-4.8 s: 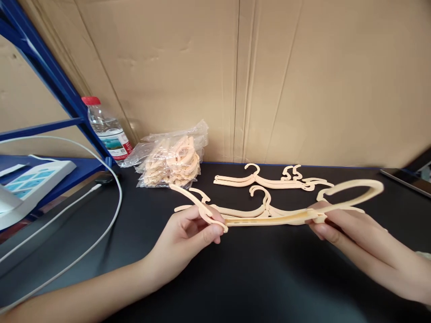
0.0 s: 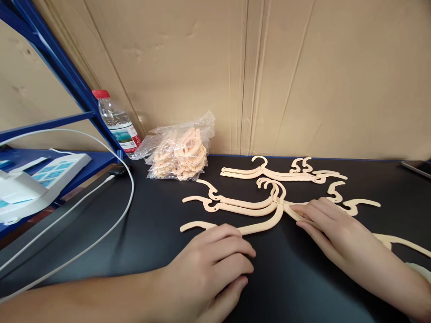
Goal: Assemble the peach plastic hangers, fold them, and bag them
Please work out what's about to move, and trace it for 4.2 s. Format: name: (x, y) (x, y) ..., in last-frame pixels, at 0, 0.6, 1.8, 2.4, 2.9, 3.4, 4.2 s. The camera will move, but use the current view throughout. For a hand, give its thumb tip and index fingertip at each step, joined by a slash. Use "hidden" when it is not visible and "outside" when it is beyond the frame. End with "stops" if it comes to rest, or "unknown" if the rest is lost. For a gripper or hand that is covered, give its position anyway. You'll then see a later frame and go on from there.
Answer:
peach hanger end piece: (202, 226) (203, 200) (211, 193) stops
left hand: (245, 282)/(261, 282) (239, 258)/(251, 221) (234, 262)/(259, 245) (240, 270)/(264, 259) outside (260, 302)/outside (246, 291)/(283, 282)
right hand: (300, 222)/(291, 216) (301, 219)/(290, 195) (306, 225)/(290, 223) (297, 240)/(275, 222) outside (310, 278)/(299, 274) (310, 167)/(301, 170)

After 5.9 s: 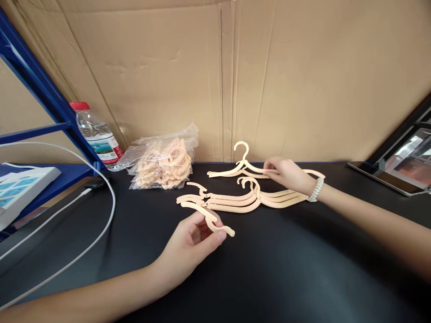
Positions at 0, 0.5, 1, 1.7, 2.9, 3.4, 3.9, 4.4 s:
peach plastic hanger body: (243, 163) (289, 185) (286, 197) (290, 195) (291, 201) (290, 202) (289, 213) (285, 208)
peach hanger end piece: (209, 217) (194, 210) (192, 204) (191, 201) (197, 211) (196, 211) (197, 211) (184, 215)
left hand: (230, 233)/(222, 235) (216, 217)/(214, 218) (215, 215)/(208, 224) (217, 216)/(213, 222) (218, 234)/(209, 236) (217, 236)/(207, 234) (218, 235)/(206, 234) (214, 225)/(201, 226)
right hand: (266, 171)/(267, 173) (295, 198)/(291, 196) (296, 205)/(292, 203) (294, 206)/(292, 204) (297, 211)/(293, 208) (297, 212)/(291, 207) (299, 218)/(295, 215) (294, 213)/(289, 209)

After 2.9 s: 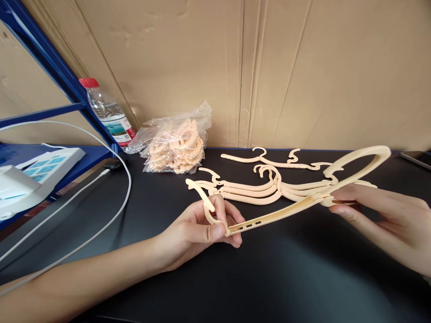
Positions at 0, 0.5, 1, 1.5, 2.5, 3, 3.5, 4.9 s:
peach plastic hanger body: (323, 196) (322, 197) (320, 210) (314, 204) (326, 195) (322, 199) (325, 204) (317, 207)
peach hanger end piece: (207, 204) (207, 204) (208, 204) (193, 206) (209, 191) (211, 195) (211, 197) (205, 196)
left hand: (233, 231)/(221, 231) (232, 234)/(219, 228) (233, 233)/(218, 227) (227, 218)/(212, 218) (230, 215)/(227, 219) (232, 221)/(226, 225) (236, 226)/(226, 226) (232, 216)/(220, 219)
right hand: (334, 209)/(328, 205) (335, 211)/(326, 205) (338, 219)/(331, 215) (330, 212)/(322, 206) (337, 208)/(331, 201) (340, 210)/(332, 204) (339, 215)/(333, 211) (337, 221)/(328, 211)

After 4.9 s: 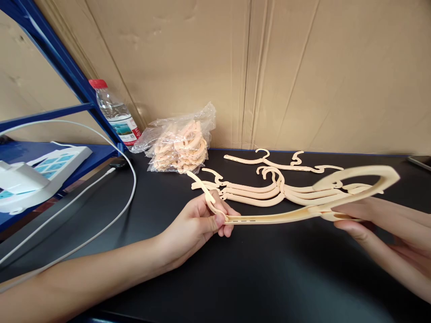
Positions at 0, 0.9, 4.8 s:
peach plastic hanger body: (322, 210) (310, 177) (287, 200)
peach hanger end piece: (209, 196) (203, 203) (208, 194)
left hand: (235, 217)/(224, 219) (238, 209)/(226, 219) (244, 282)/(264, 246)
right hand: (342, 225)/(334, 214) (331, 210)/(322, 204) unknown

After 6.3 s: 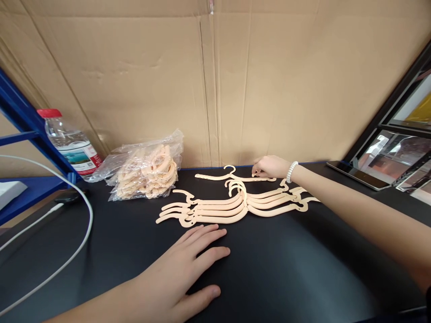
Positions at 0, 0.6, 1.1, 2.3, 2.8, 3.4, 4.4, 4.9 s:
peach plastic hanger body: (231, 175) (231, 175) (231, 175) (261, 181) (266, 190) (273, 203) (273, 214) (268, 215)
peach hanger end piece: (257, 171) (233, 196) (199, 223) (186, 217) (172, 219) (177, 218) (177, 218) (171, 216)
left hand: (212, 286)/(232, 256) (217, 254)/(225, 227) (210, 224)/(209, 236) (204, 227)/(202, 236) (200, 223)/(199, 227) (199, 230)/(196, 235) (198, 234)/(190, 236) (195, 227)/(185, 232)
right hand: (260, 172)/(256, 176) (246, 202)/(255, 198) (226, 201)/(230, 210) (277, 200)/(273, 198) unknown

